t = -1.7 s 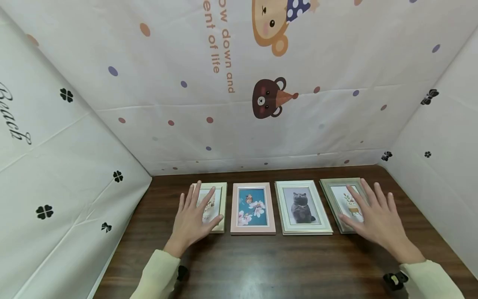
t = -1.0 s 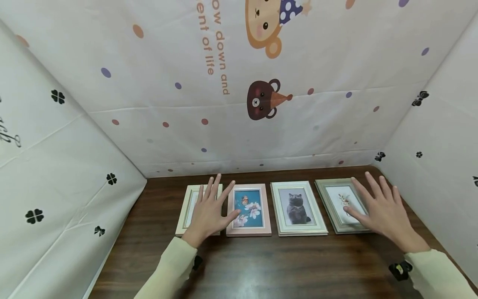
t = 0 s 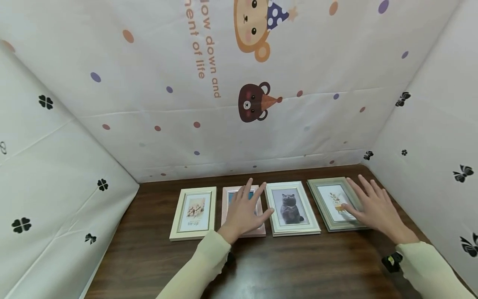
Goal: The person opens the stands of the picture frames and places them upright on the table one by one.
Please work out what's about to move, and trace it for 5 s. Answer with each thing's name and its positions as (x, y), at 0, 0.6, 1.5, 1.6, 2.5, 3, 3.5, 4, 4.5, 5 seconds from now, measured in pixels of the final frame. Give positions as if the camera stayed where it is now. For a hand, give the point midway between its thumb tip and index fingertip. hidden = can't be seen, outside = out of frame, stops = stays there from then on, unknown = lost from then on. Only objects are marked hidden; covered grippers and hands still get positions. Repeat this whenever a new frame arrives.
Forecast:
gray-green picture frame with plant print: (336, 203) (336, 203) (336, 203) (336, 203) (336, 203) (336, 203) (339, 203) (340, 202) (339, 190) (341, 181)
left hand: (271, 197) (299, 196) (321, 193) (322, 194) (328, 212) (327, 216) (327, 214) (329, 214) (327, 204) (327, 191)
right hand: (350, 194) (350, 190) (358, 190) (359, 191) (363, 200) (364, 203) (363, 204) (365, 201) (367, 186) (368, 176)

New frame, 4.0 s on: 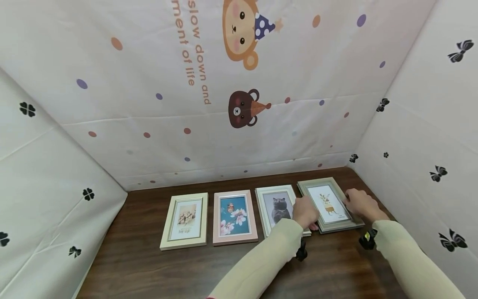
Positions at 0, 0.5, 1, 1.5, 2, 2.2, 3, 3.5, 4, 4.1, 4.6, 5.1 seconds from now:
gray-green picture frame with plant print: (328, 203) (327, 192) (328, 184) (329, 181) (330, 183) (329, 184) (329, 183) (330, 183) (328, 181) stops
left hand: (318, 216) (316, 206) (316, 193) (318, 194) (320, 196) (320, 196) (318, 195) (322, 195) (324, 194) stops
right hand: (352, 202) (353, 187) (354, 178) (353, 177) (354, 178) (353, 178) (330, 160) (319, 161) (320, 159) stops

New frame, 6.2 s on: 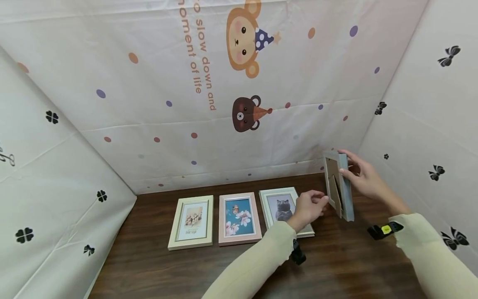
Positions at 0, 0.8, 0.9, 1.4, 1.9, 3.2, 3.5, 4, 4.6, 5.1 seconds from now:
gray-green picture frame with plant print: (338, 184) (334, 185) (334, 185) (335, 184) (338, 183) (336, 181) (337, 182) (332, 182) (329, 182) (333, 184)
left hand: (331, 198) (341, 201) (341, 201) (336, 199) (333, 198) (345, 185) (348, 192) (345, 194) (340, 196) (333, 196)
right hand: (342, 159) (340, 163) (340, 163) (344, 161) (347, 162) (343, 159) (342, 160) (333, 161) (330, 163) (353, 160)

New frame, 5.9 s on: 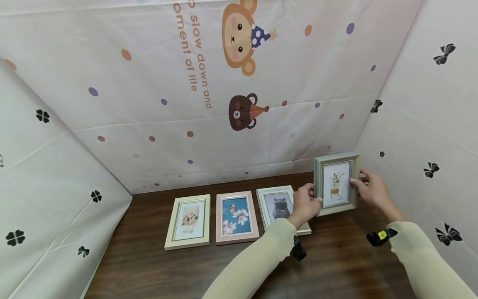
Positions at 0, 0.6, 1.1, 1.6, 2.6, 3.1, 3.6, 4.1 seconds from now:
left hand: (324, 196) (321, 190) (319, 191) (317, 189) (317, 186) (308, 181) (287, 182) (266, 187)
right hand: (358, 174) (355, 173) (352, 175) (350, 173) (356, 168) (353, 164) (339, 166) (320, 173)

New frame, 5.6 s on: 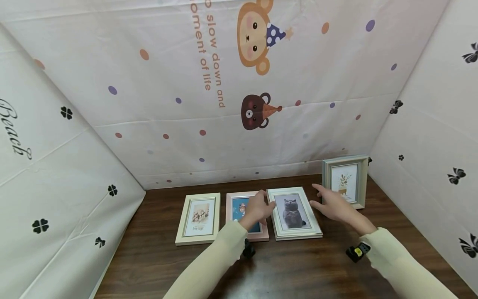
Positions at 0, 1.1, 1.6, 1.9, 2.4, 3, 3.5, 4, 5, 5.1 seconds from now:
white picture frame with cat photo: (294, 213) (293, 212) (293, 212) (293, 212) (293, 212) (291, 206) (293, 196) (290, 188) stops
left hand: (273, 199) (277, 211) (276, 211) (275, 213) (276, 213) (274, 210) (274, 197) stops
right hand: (315, 195) (312, 212) (312, 213) (312, 215) (313, 216) (312, 208) (314, 198) (315, 188) (309, 185) (308, 184)

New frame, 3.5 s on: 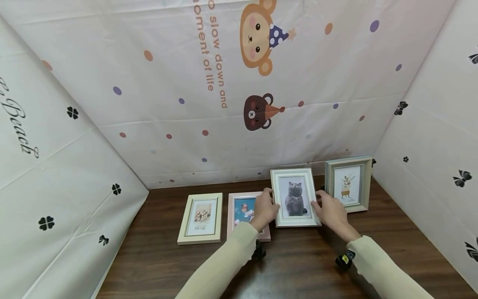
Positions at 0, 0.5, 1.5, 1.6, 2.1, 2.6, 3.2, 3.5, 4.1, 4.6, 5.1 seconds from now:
white picture frame with cat photo: (295, 197) (293, 189) stops
left hand: (277, 198) (278, 196) (279, 199) (280, 199) (285, 201) (286, 199) stops
right hand: (317, 199) (318, 189) (312, 186) (311, 185) (307, 185) (310, 179) (288, 162) (282, 164) stops

